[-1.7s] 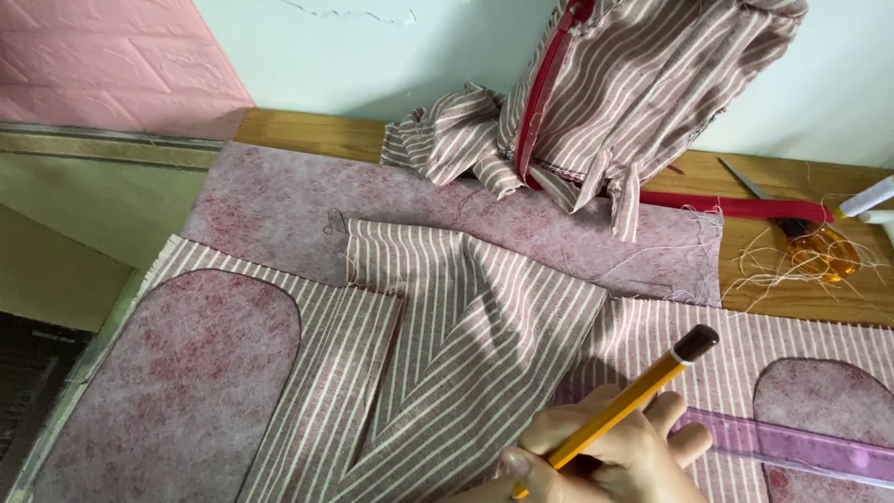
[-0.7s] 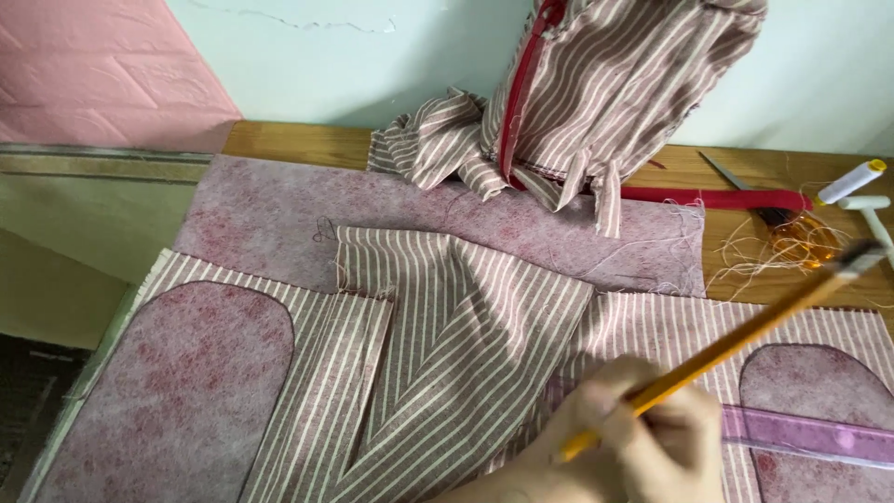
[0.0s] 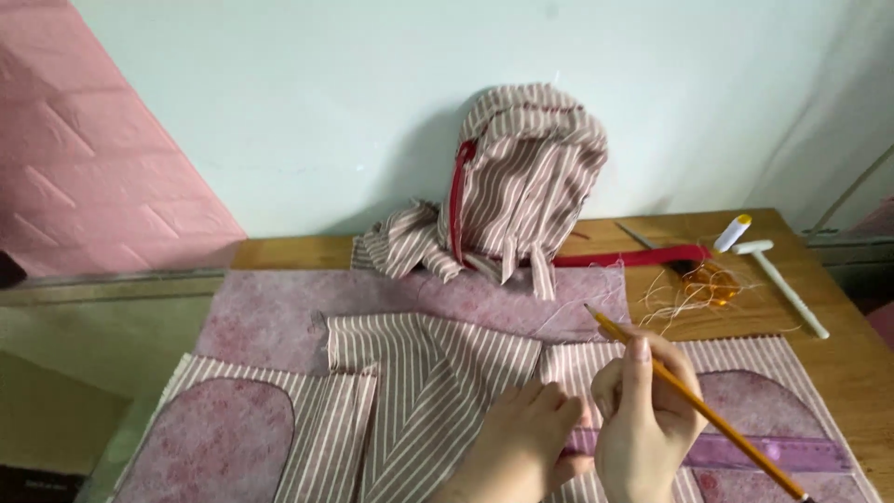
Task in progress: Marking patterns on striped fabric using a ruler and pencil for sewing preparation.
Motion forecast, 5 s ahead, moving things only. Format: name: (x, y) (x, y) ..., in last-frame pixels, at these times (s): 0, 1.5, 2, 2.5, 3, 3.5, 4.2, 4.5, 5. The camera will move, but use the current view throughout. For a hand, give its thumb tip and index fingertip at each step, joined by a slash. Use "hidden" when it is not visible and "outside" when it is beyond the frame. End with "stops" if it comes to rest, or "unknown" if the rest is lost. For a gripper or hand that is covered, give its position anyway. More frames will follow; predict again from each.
yellow pencil: (698, 405) (614, 375) (635, 321) (666, 302) (689, 305) (703, 303) (693, 302) (694, 303) (701, 304)
translucent purple ruler: (710, 450) (462, 236) (511, 290) (566, 270) (663, 197) (754, 184) (729, 182) (730, 181) (748, 179)
left hand: (580, 465)/(574, 423) (390, 344)/(393, 331) (413, 353)/(399, 373) (472, 289)/(458, 292) (606, 157)/(607, 133) (586, 172)/(576, 160) (586, 160)/(583, 162) (586, 161)/(591, 164) (588, 178)/(596, 178)
right hand: (640, 344)/(623, 337) (608, 317)/(586, 297) (637, 266)/(632, 235) (639, 262)/(663, 240) (705, 259)/(684, 260) (730, 255)/(695, 272) (717, 251)/(685, 263) (717, 253)/(686, 265) (726, 254)/(690, 273)

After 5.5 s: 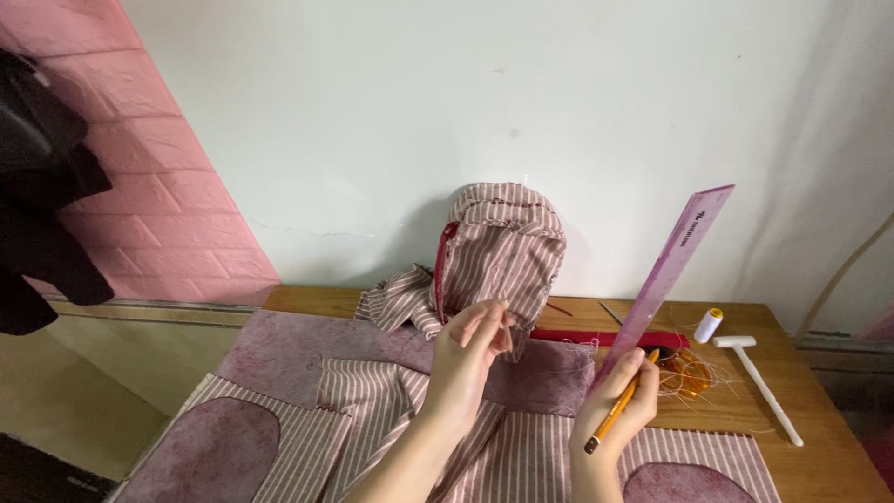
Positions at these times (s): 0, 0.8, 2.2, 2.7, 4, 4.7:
translucent purple ruler: (659, 289) (636, 283) (554, 294) (550, 327) (548, 321) (518, 339)
striped fabric bag strap: (497, 279) (481, 299) (452, 279) (447, 288) (469, 284) (473, 287)
left hand: (498, 316)/(507, 306) (313, 325)/(284, 285) (416, 327)/(424, 312) (414, 321)/(427, 314) (440, 335)/(441, 310) (435, 333)/(433, 304)
right hand: (642, 355)/(615, 374) (626, 355)/(604, 378) (602, 338)/(605, 359) (625, 364)/(623, 383) (622, 354)/(617, 384) (591, 356)/(594, 383)

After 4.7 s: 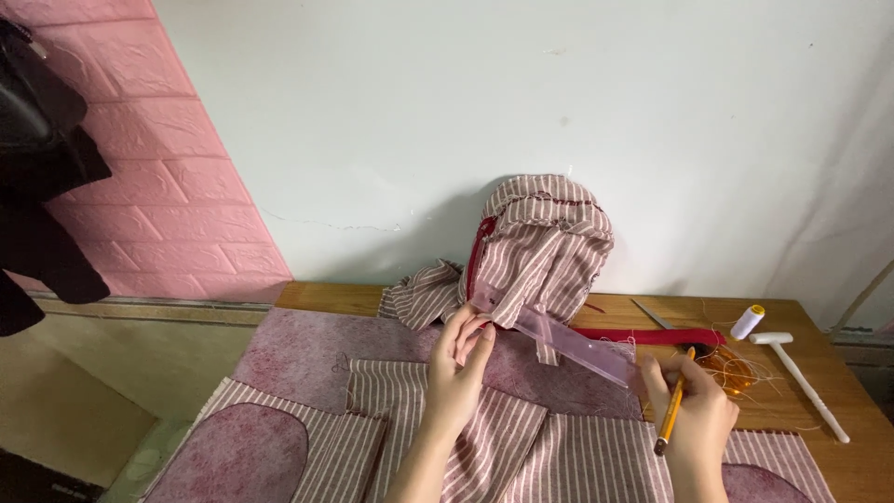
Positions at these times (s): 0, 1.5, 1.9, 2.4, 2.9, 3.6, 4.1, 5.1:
yellow pencil: (675, 401) (674, 398) (669, 398) (670, 396) (668, 396) (688, 398) (671, 398) (693, 397)
translucent purple ruler: (563, 338) (562, 335) (562, 336) (563, 335) (562, 340) (583, 319) (567, 339) (590, 308)
left hand: (489, 333)/(477, 302) (500, 338)/(499, 317) (498, 335)/(491, 313) (493, 332)/(497, 322) (491, 331)/(488, 321) (488, 330)/(486, 323) (489, 330)/(484, 320) (485, 328)/(481, 315)
right hand: (646, 356)/(648, 384) (639, 354)/(636, 360) (639, 351)/(637, 367) (639, 348)/(641, 374) (637, 352)/(636, 371) (657, 351)/(657, 378) (637, 354)/(640, 366) (659, 346)/(657, 368)

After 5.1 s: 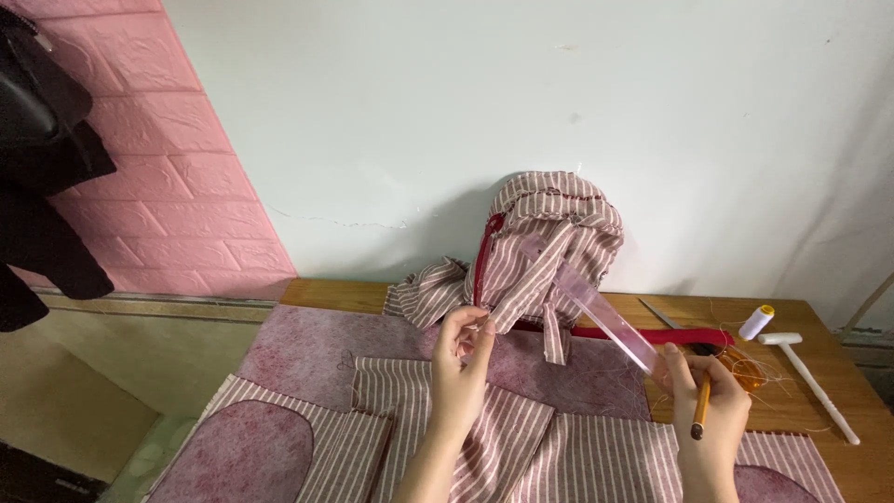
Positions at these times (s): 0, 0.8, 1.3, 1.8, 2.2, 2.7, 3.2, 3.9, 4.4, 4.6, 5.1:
yellow pencil: (703, 398) (680, 397) (692, 400) (705, 397) (689, 398) (675, 402) (702, 400) (686, 399) (674, 401) (686, 401) (690, 399)
translucent purple ruler: (598, 307) (567, 335) (585, 322) (611, 313) (584, 318) (563, 338) (598, 309) (581, 315) (560, 336) (573, 326) (591, 314)
left hand: (493, 327)/(488, 313) (496, 330)/(494, 314) (495, 330)/(495, 318) (493, 329)/(491, 315) (494, 329)/(492, 314) (492, 328)/(489, 313) (494, 329)/(494, 314) (502, 333)/(501, 318) (493, 330)/(493, 317) (493, 331)/(493, 316) (508, 336)/(499, 305)
right hand: (668, 346)/(666, 369) (642, 352)/(641, 362) (651, 347)/(649, 360) (669, 348)/(664, 368) (649, 349)/(646, 362) (633, 354)/(633, 363) (664, 343)/(660, 361) (641, 346)/(639, 359) (627, 355)/(625, 362) (635, 349)/(636, 372) (643, 345)/(643, 365)

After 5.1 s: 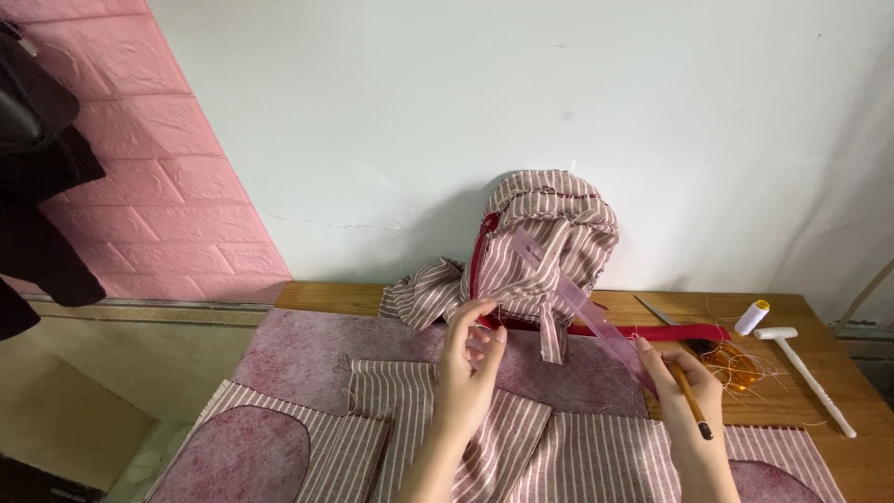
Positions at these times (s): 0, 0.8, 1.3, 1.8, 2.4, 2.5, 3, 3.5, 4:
yellow pencil: (687, 395) (690, 394) (691, 394) (686, 394) (698, 394) (689, 391) (696, 392) (737, 403) (744, 411)
translucent purple ruler: (587, 312) (581, 313) (579, 311) (576, 319) (581, 309) (574, 321) (578, 322) (626, 320) (652, 323)
striped fabric bag strap: (535, 282) (530, 285) (528, 284) (526, 283) (528, 279) (527, 279) (522, 283) stops
left hand: (504, 336)/(495, 304) (501, 335)/(506, 320) (500, 334)/(503, 320) (498, 335)/(500, 317) (497, 334)/(495, 317) (496, 333)/(495, 316) (497, 335)/(491, 307) (483, 327)/(484, 311) (486, 329)/(486, 308)
right hand: (639, 342)/(640, 362) (641, 343)/(642, 361) (641, 343)/(644, 360) (645, 345)/(647, 358) (655, 343)/(656, 353) (650, 340)/(655, 356) (660, 345)/(666, 364) (711, 373)/(708, 408) (729, 354)/(726, 397)

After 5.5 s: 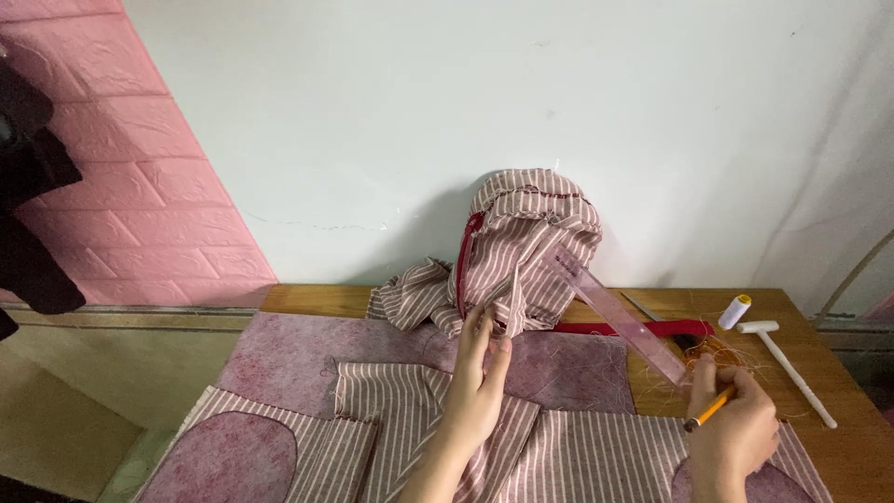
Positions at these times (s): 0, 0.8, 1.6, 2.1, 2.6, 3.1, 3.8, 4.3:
yellow pencil: (715, 404) (734, 417) (720, 404) (679, 398) (654, 394) (661, 392) (738, 409) (756, 415)
translucent purple ruler: (620, 319) (618, 330) (607, 341) (560, 324) (541, 316) (550, 323) (613, 356) (645, 320)
left hand: (504, 342)/(492, 302) (504, 342)/(494, 306) (513, 348)/(491, 302) (499, 342)/(495, 318) (501, 343)/(500, 319) (525, 362)/(522, 329) (499, 344)/(493, 322) (461, 325)/(462, 315)
right hand: (707, 357)/(702, 390) (715, 348)/(703, 380) (701, 351)/(709, 383) (642, 343)/(652, 363) (607, 353)/(614, 354) (625, 355)/(634, 351) (725, 380)/(725, 403) (748, 349)/(742, 397)

